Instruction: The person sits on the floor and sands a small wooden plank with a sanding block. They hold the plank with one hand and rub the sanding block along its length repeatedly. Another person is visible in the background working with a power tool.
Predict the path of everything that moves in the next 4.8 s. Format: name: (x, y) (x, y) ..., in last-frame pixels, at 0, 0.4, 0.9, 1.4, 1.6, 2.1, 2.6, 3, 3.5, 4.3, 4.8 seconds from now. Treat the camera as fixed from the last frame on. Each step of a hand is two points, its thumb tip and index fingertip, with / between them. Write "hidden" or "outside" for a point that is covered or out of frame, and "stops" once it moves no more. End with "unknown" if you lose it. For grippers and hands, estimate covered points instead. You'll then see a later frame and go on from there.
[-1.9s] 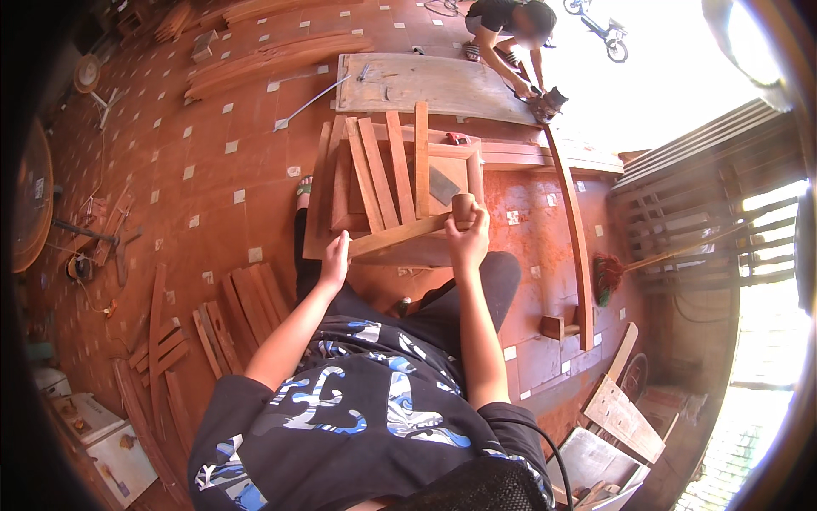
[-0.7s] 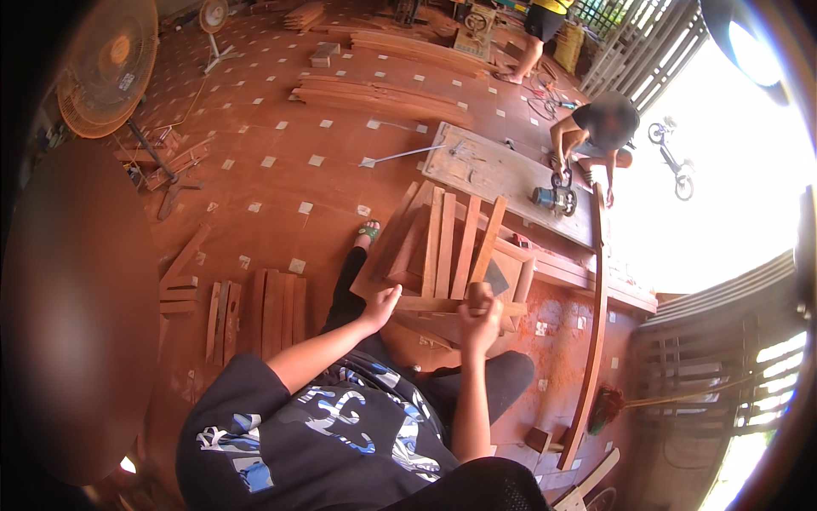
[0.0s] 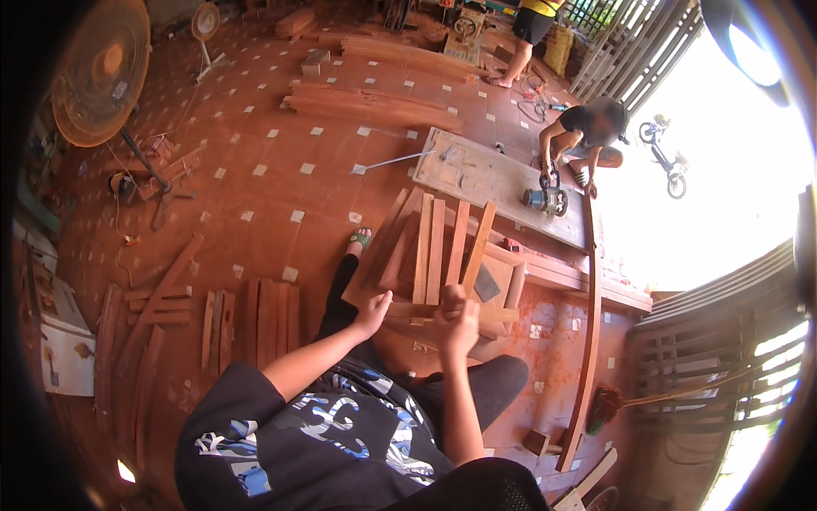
sanding block: (453, 300) (465, 302) (493, 308) (412, 303) (499, 310) (405, 302) (484, 307) (419, 302) (426, 302) (412, 304) (503, 314)
right hand: (442, 310)/(461, 302) (446, 311)/(466, 305) (477, 311)/(498, 309) (404, 315)/(423, 303) (482, 314)/(504, 312) (395, 315)/(413, 299) (463, 310)/(487, 309) (409, 313)/(432, 303) (412, 314)/(430, 306) (400, 317)/(419, 310) (483, 315)/(505, 317)

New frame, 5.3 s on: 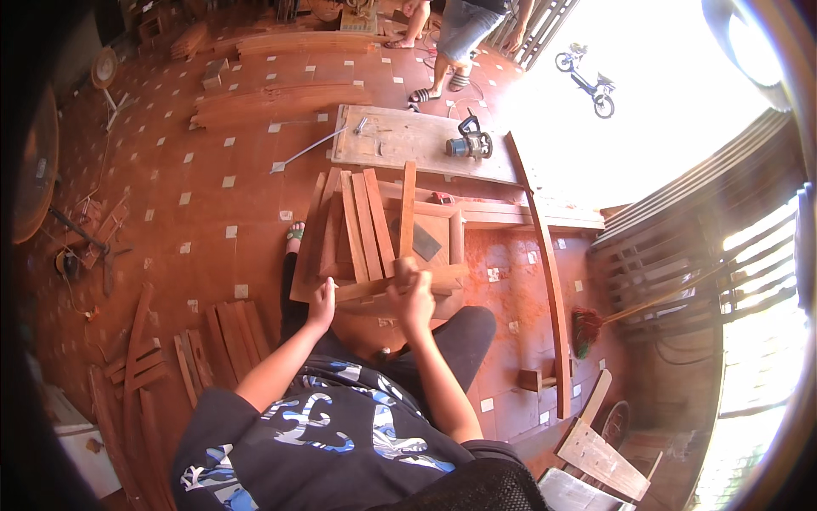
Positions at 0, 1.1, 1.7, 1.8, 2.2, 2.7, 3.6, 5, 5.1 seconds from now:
small wooden plank: (389, 284) (393, 292) (384, 283) (384, 270) stops
sanding block: (405, 272) (428, 272) (428, 268) (426, 268) (419, 249) (380, 267) (447, 245) (403, 256) (416, 251)
right hand: (392, 285)/(414, 273) (417, 278)/(441, 268) (415, 276)/(441, 262) (414, 277)/(438, 262) (409, 260)/(428, 246) (378, 282)/(390, 266) (428, 251)/(452, 247) (391, 269)/(408, 260) (402, 262)/(421, 254)

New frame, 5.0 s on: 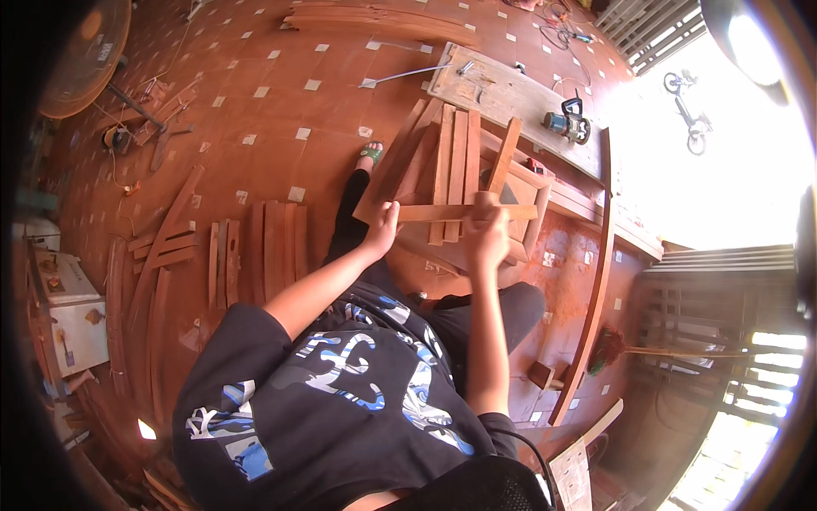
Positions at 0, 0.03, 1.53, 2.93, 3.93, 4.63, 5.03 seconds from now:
sanding block: (485, 206) (500, 205) (477, 203) (514, 196) hidden hidden (487, 207)
left hand: (393, 201)/(396, 217) (394, 200)/(397, 215) (408, 189)/(407, 210) (409, 194)/(415, 212) (410, 180)/(411, 198) (418, 198)/(418, 218) (407, 194)/(414, 216)
right hand: (469, 214)/(489, 211) (482, 211)/(503, 210) (464, 204)/(499, 192) (500, 202)/(518, 189) (446, 220)/(466, 200) (444, 232)/(467, 214) (479, 207)/(497, 213)

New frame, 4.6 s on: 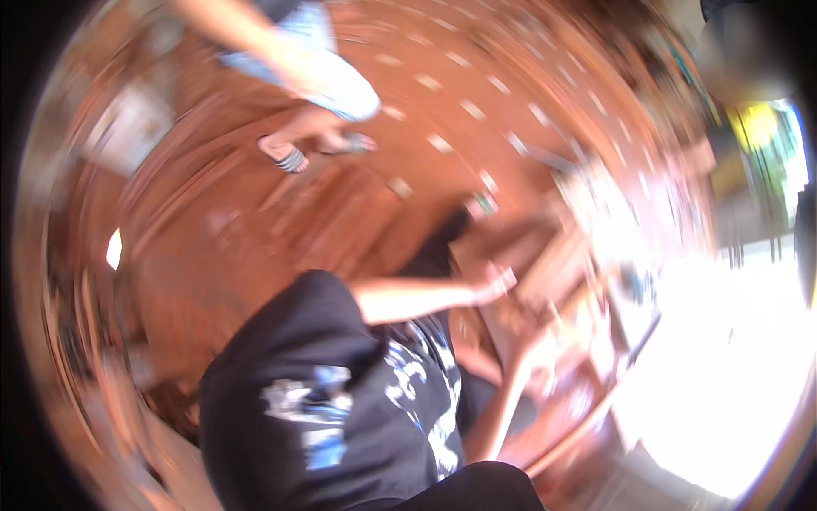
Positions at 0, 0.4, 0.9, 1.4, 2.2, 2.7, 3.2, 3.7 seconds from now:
sanding block: hidden (553, 320) (504, 296) (526, 306) (500, 300) (535, 314) (572, 334) (541, 315)
right hand: (510, 316)/(535, 315) (549, 317)/(556, 330) (496, 299)/(519, 303) (514, 309)/(543, 310) (488, 305)/(520, 302) (520, 315)/(549, 320) (556, 328)/(578, 338) (526, 315)/(549, 319)

